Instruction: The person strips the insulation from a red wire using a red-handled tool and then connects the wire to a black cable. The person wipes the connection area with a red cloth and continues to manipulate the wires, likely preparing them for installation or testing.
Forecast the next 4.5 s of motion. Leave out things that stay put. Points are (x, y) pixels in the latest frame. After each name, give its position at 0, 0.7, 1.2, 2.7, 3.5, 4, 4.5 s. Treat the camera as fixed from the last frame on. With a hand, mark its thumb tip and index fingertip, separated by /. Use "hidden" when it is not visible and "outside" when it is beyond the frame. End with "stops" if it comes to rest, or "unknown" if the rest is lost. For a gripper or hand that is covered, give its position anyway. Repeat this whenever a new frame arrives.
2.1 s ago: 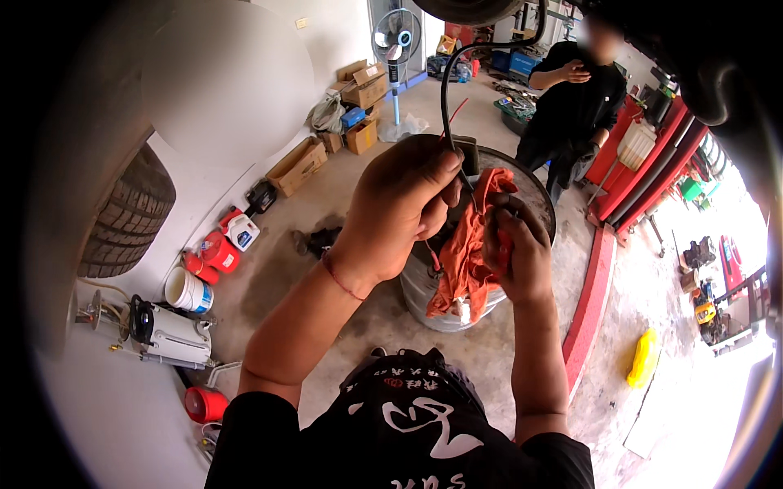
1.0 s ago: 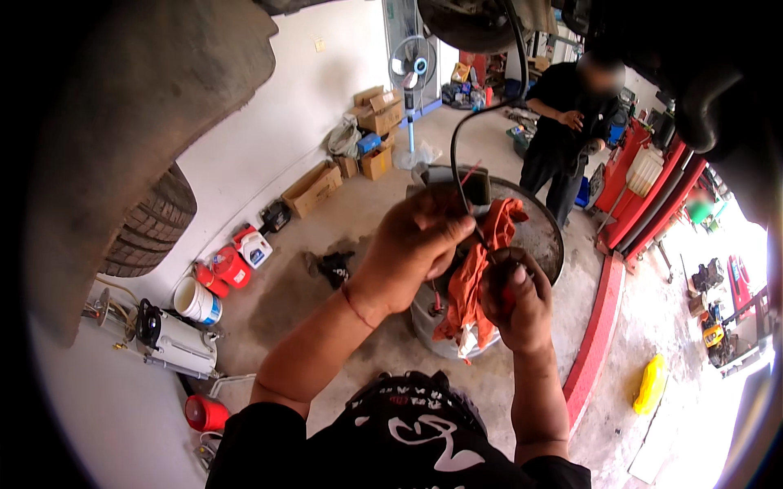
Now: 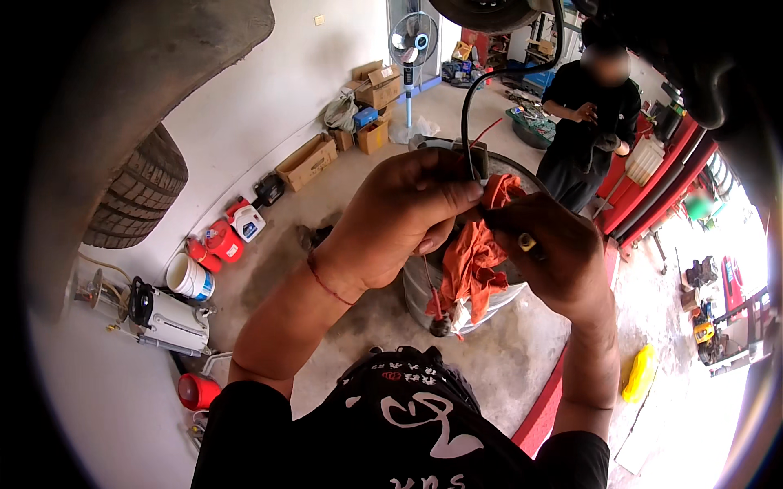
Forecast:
black cable: (466, 108) (447, 104) (373, 78) (418, 97) (428, 101) (437, 91) (434, 99)
red wire with connector: (427, 269) (471, 149) (425, 247) (457, 139) (471, 151) (466, 140) (461, 130)
red lighter: (529, 244) (543, 234) (494, 269) (509, 251) (559, 235) (545, 251) (510, 240)
left hand: (477, 184)/(477, 183) (481, 190)/(476, 183) (423, 148)/(428, 154) (465, 181)/(474, 181) (487, 193)/(479, 189) (479, 166)/(482, 173) (471, 171)/(481, 179)
right hand: (504, 243)/(504, 218) (515, 235)/(511, 232) (486, 248)/(479, 235) (541, 211)/(495, 235) (526, 220)/(530, 217) (564, 230)/(534, 238) (532, 206)/(505, 225)

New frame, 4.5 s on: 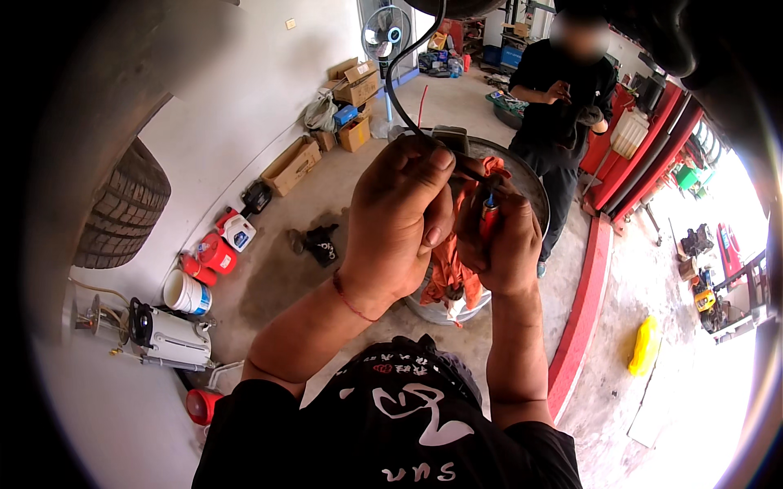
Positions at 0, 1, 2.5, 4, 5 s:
black cable: (390, 86) hidden hidden (431, 130) (431, 130)
red wire with connector: (421, 112) (421, 232) (391, 282) (389, 273) (330, 274)
red lighter: (488, 220) (542, 227) (437, 297) (447, 291) (489, 283)
left hand: (436, 153)/(447, 159) (387, 127)/(400, 136) (374, 286)/(378, 274) (376, 278)/(375, 263) (308, 271)/(300, 258)
right hand: (507, 184)/(481, 205) (522, 206)/(522, 203) (452, 264)/(428, 278) (415, 283)/(421, 259) (470, 280)/(481, 274)

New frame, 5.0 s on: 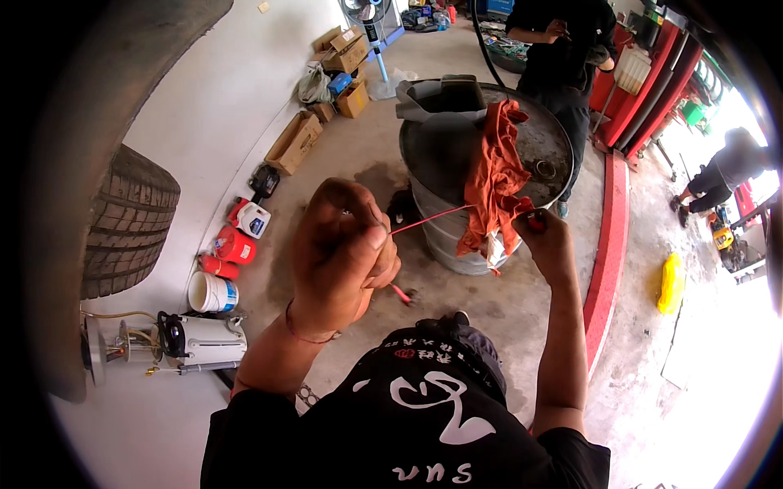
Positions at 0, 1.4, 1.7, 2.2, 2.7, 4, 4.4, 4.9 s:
red wire with connector: (404, 229) (452, 183) (504, 157) (505, 129) (516, 123) (491, 214) (533, 257) (620, 237)
red lighter: (536, 224) (498, 195) (498, 195) (498, 195) (498, 195) (498, 195) (498, 195) hidden
left hand: (376, 230)/(365, 216) (465, 157)/(466, 165) (494, 137)/(502, 142) (495, 116)/(506, 126) (508, 119)/(515, 121) (478, 220)/(486, 212) (534, 258)/(533, 254) (619, 235)/(618, 234)
right hand: (517, 222)/(526, 215) (524, 154)/(529, 142) (531, 132)/(543, 103) (522, 117)/(528, 89) (531, 117)/(539, 94) (520, 197)/(516, 191) (541, 259)/(538, 258) (622, 240)/(622, 239)

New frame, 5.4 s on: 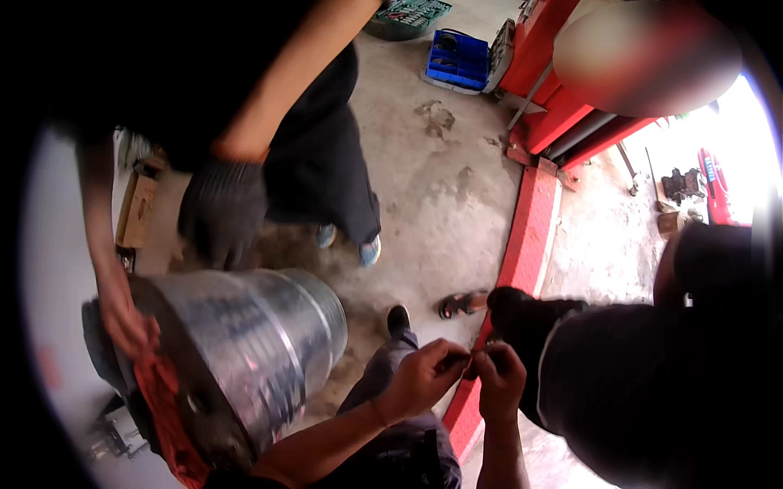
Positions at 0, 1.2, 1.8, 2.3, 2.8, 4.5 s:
red wire with connector: (470, 364) outside outside outside outside outside
left hand: (462, 366)/(463, 358) outside outside outside outside outside
right hand: (476, 360)/(479, 362) outside outside outside outside outside

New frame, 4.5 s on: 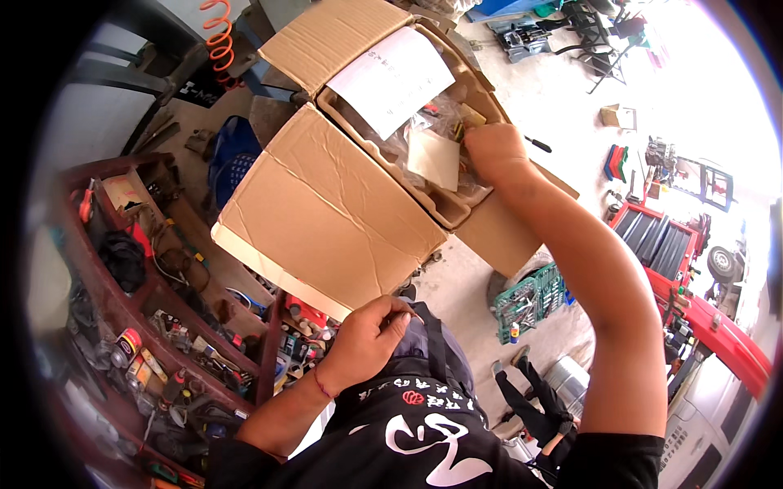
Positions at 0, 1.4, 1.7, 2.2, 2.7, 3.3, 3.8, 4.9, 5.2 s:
red wire with connector: (401, 313) (560, 405) (572, 431) (584, 447) (590, 448) (604, 432) (621, 404) (618, 384) (623, 382)
small red sleeve: hidden (568, 405) (569, 434) (574, 452) (585, 448) (601, 432) (620, 406) hidden hidden
left hand: (407, 317)/(410, 316) (559, 407)/(556, 404) (574, 432)/(571, 429) (586, 448)/(583, 447) (591, 448)/(590, 447) (606, 431)/(604, 430) (621, 403)/(621, 404) (618, 384)/(619, 385) (623, 382)/(623, 382)
right hand: (489, 150)/(487, 151) (572, 408)/(572, 403) (567, 438)/(569, 435) (572, 455)/(574, 452) (583, 450)/(585, 448) (600, 434)/(602, 431) (620, 407)/(620, 406) (617, 386)/(617, 386) (621, 383)/(620, 382)

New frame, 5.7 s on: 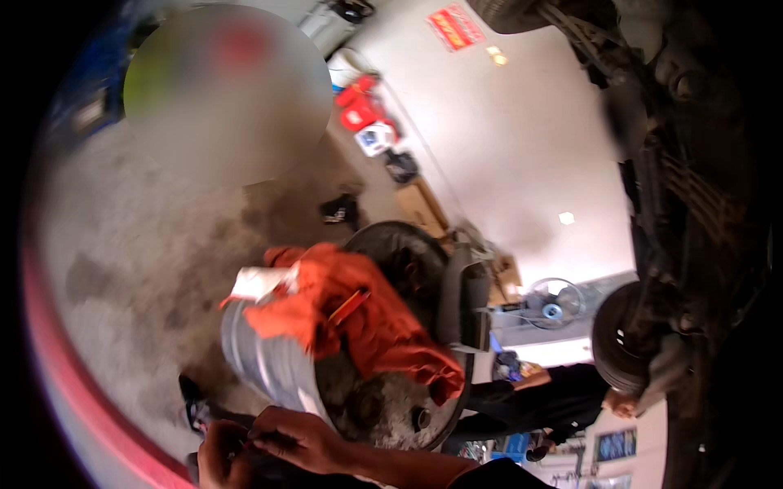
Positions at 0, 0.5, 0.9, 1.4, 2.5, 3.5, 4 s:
black cable: hidden hidden (640, 88) (630, 89) (616, 60) (633, 85) (630, 85)
red wire with connector: (242, 445) (305, 136) (555, 21) (631, 54) hidden (543, 9) hidden
left hand: (245, 455)/(246, 432) (293, 132)/(296, 130) (544, 9)/(548, 29) (616, 37)/(623, 64) (541, 25)/(558, 43) (610, 68)/(621, 90) (591, 64)/(612, 83)
right hand: (262, 444)/(259, 437) (309, 148)/(324, 144) (594, 82)/(634, 82) (641, 78)/(635, 102) (605, 10)/(595, 24) (589, 59)/(619, 46) (614, 81)/(605, 81)

